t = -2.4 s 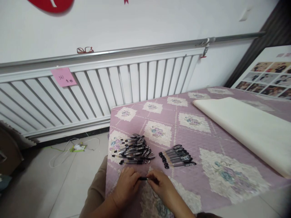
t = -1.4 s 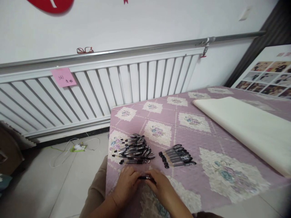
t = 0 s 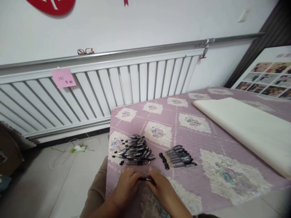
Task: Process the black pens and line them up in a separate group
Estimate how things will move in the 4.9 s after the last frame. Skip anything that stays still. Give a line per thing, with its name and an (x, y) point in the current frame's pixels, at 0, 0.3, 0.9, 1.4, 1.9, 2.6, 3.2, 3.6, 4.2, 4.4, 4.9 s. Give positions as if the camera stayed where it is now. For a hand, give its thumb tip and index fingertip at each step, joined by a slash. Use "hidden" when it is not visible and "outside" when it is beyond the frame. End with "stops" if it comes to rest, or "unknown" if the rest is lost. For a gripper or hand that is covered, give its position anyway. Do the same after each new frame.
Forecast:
black gel pen: (137, 179) (138, 178) (139, 176) (138, 176) (138, 177) (135, 173) (137, 173) stops
black and clear pen cap: hidden hidden hidden hidden hidden hidden hidden (150, 158) (162, 166) (160, 168) (155, 171)
small silver pen tip: hidden hidden hidden hidden hidden hidden hidden hidden (157, 170) (155, 171) (150, 169)
left hand: (140, 180)/(142, 179) (140, 180)/(143, 178) (139, 178)/(142, 174) (139, 177)/(141, 177) (139, 177)/(140, 177) (137, 174)/(140, 172) (137, 175)/(140, 173) stops
right hand: (148, 181)/(146, 179) (148, 182)/(146, 180) (151, 177)/(150, 179) (152, 177)/(151, 179) (151, 178)/(151, 182) (152, 164)/(148, 164) (154, 159)/(151, 155) (154, 161)/(151, 160) (160, 165)/(162, 158) (157, 168)/(160, 163) (152, 173)/(151, 169)

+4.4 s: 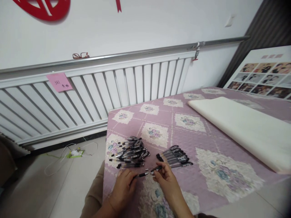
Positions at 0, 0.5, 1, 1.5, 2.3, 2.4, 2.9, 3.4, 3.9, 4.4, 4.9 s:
black gel pen: (135, 177) (135, 176) (138, 179) (137, 179) (157, 179) (169, 176) (182, 172) (181, 171) (180, 171) (176, 171) (180, 169)
black and clear pen cap: (157, 169) (152, 172) (150, 179) (148, 180) (170, 178) (183, 177) (197, 172) (194, 170) (191, 167) stops
left hand: (135, 179)/(139, 175) (135, 178)/(139, 175) (138, 180)/(140, 178) (137, 179)/(139, 180) (139, 187)/(141, 179) (140, 186)/(141, 179) (140, 187)/(142, 181) (140, 187)/(141, 181) (141, 187)/(141, 181) (139, 184)/(141, 180) (131, 179)/(137, 169)
right hand: (154, 169)/(156, 164) (149, 174)/(148, 171) (147, 181)/(143, 178) (144, 180)/(140, 179) (166, 180)/(164, 179) (177, 177)/(176, 176) (194, 171)/(190, 166) (197, 172)/(194, 167) (193, 170)/(191, 164) (176, 163)/(176, 160) (150, 171)/(146, 171)

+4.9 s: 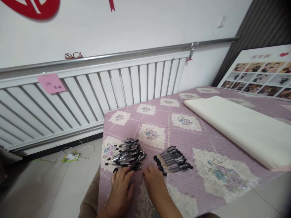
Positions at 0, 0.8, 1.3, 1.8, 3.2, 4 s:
black gel pen: (126, 170) (125, 175) (125, 182) stops
small silver pen tip: (144, 174) (147, 176) (144, 180) (142, 181) (140, 184) hidden
left hand: (128, 183)/(133, 172) (130, 184)/(134, 173) (130, 182)/(134, 181) (129, 183)/(135, 182) stops
right hand: (147, 174)/(143, 174) (150, 178)/(144, 174) (146, 179)/(143, 179) (144, 182)/(141, 183) (142, 186)/(139, 185) (140, 185)/(138, 187)

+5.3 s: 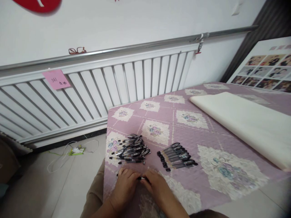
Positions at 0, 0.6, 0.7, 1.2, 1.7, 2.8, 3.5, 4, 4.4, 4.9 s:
black gel pen: (130, 177) (133, 176) (134, 175) (134, 176) (134, 176) (132, 174) (133, 172) (132, 172) (133, 174) (137, 178)
black and clear pen cap: hidden hidden hidden hidden hidden hidden (147, 152) (147, 153) (158, 167) (160, 176)
small silver pen tip: hidden hidden hidden hidden hidden (145, 171) (144, 164) (143, 164) (144, 167) (150, 176)
left hand: (136, 177)/(141, 176) (136, 178)/(141, 172) (136, 177)/(140, 171) (135, 177)/(139, 177) (135, 177)/(139, 176) (134, 175)/(138, 173) (133, 175)/(139, 167) (134, 174)/(140, 166) (135, 175)/(141, 170) (139, 178)/(142, 177)
right hand: (143, 180)/(142, 180) (146, 178)/(144, 178) (148, 177)/(146, 178) (147, 177)/(150, 182) (148, 178)/(148, 178) (151, 170)/(151, 171) (149, 158)/(143, 149) (149, 158)/(145, 154) (154, 165)/(151, 162) (156, 176)/(154, 175)

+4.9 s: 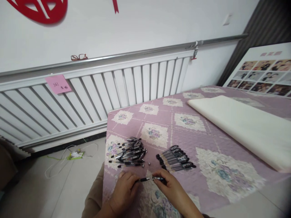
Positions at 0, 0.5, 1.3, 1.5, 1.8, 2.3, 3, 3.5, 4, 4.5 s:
black gel pen: (136, 181) (138, 182) (139, 183) (140, 185) (167, 181) (181, 176) stops
black and clear pen cap: (159, 179) (155, 183) (171, 181) (174, 180) (181, 180) (193, 173) hidden hidden hidden (195, 172)
left hand: (138, 182)/(141, 180) (138, 183)/(140, 183) (137, 183)/(140, 184) (139, 186)/(141, 185) stops
right hand: (155, 179)/(152, 178) (152, 185)/(148, 183) (143, 185)/(139, 184) (144, 185)/(141, 184) (177, 182)/(171, 179) (198, 177)/(192, 169) (168, 180)/(174, 161) (171, 179)/(178, 161) (168, 175)/(172, 158) (188, 169)/(198, 162)

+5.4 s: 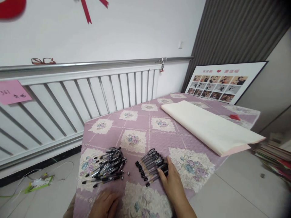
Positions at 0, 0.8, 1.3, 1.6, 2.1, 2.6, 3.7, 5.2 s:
black gel pen: (107, 180) (107, 180) (107, 180) (107, 180) (107, 180) (104, 180) (106, 184) (105, 187)
left hand: (117, 201)/(119, 198) (143, 201)/(142, 180) (144, 201)/(144, 179) (146, 201)/(144, 180) (142, 216)/(143, 195) (106, 190)/(114, 182) (113, 180)/(115, 180) (108, 185)/(113, 183)
right hand: (160, 167)/(166, 157) (163, 160)/(168, 152) (162, 159)/(166, 150) (161, 159)/(166, 150) (166, 160)/(171, 153) (131, 180)/(130, 175) (122, 179)/(120, 175) (123, 182)/(121, 179)

